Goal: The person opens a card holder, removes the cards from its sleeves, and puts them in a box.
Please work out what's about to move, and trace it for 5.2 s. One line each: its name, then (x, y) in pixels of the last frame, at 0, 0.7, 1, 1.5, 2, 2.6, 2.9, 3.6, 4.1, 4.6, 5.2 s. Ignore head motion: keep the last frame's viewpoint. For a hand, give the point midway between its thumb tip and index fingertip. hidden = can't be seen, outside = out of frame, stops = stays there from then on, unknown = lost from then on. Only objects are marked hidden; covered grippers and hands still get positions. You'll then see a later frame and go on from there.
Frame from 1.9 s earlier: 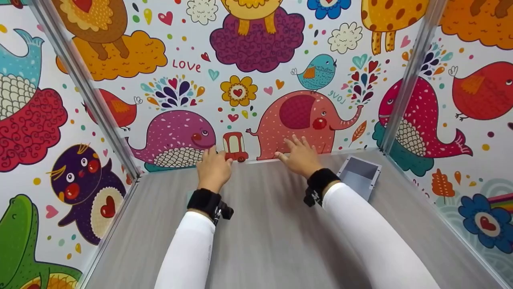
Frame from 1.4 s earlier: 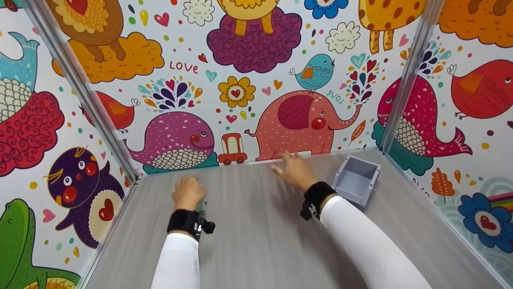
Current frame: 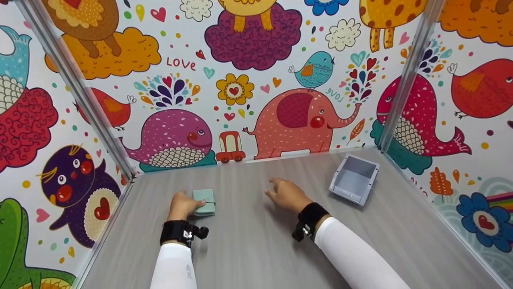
mint green card holder: (204, 201) (254, 202) (262, 211) (265, 214) (265, 216) (264, 217) (264, 217) (264, 216) stops
left hand: (194, 201) (246, 199) (258, 207) (261, 212) (263, 219) stops
right hand: (267, 190) (264, 205) (266, 211) (267, 218) (267, 219) (267, 218) (269, 218) (271, 216) (277, 212) (285, 216) (277, 210)

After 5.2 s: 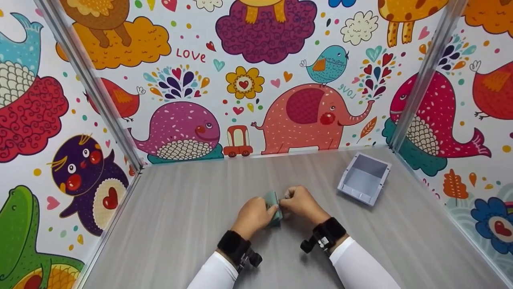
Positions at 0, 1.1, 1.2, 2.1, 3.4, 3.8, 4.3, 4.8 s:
mint green card holder: (273, 209) (272, 210) (271, 210) (269, 211) (271, 211) (271, 215) stops
left hand: (272, 214) (261, 204) (259, 205) (250, 218) (252, 221) (256, 219) stops
right hand: (284, 207) (289, 206) (290, 206) (295, 210) (285, 204) (272, 213) stops

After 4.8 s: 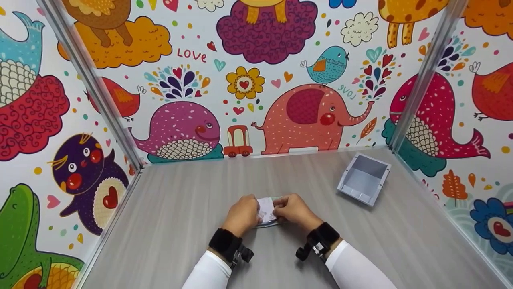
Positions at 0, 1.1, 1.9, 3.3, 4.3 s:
white printed card: (265, 209) (268, 208) (295, 192) (357, 175) (350, 185)
right hand: (274, 213) (273, 211) (301, 193) (363, 181) (355, 191)

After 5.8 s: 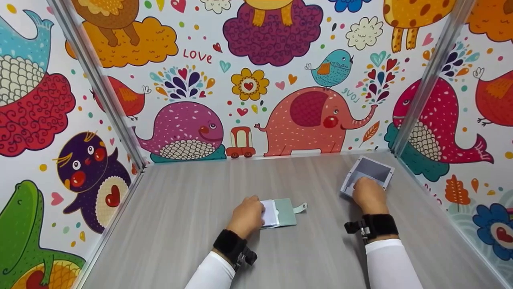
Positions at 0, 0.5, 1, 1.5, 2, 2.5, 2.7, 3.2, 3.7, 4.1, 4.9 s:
right hand: (356, 194) (344, 188) (313, 193) (283, 214) (283, 215) (284, 215) (284, 215) (283, 214) (272, 218) (276, 221) (286, 214)

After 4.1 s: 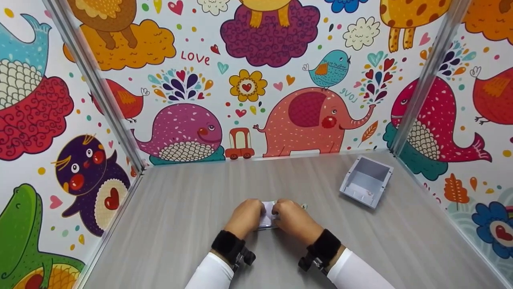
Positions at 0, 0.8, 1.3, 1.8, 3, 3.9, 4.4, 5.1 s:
right hand: (276, 222) (285, 215) (288, 210) (289, 211) (278, 216) stops

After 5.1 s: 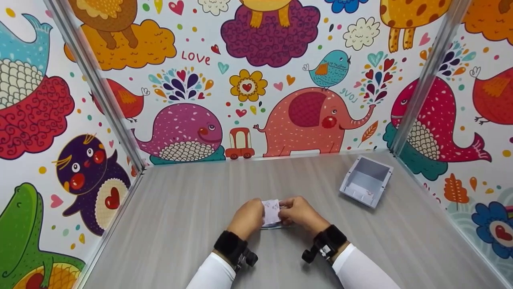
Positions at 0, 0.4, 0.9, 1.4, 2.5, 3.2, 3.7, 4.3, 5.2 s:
white printed card: (271, 211) (271, 211) (271, 211) (273, 210) (318, 181) (349, 172) (361, 178) (357, 181) (354, 183)
right hand: (278, 214) (276, 215) (275, 215) (281, 213) (324, 185) (356, 177) (369, 183) (364, 195) (361, 197)

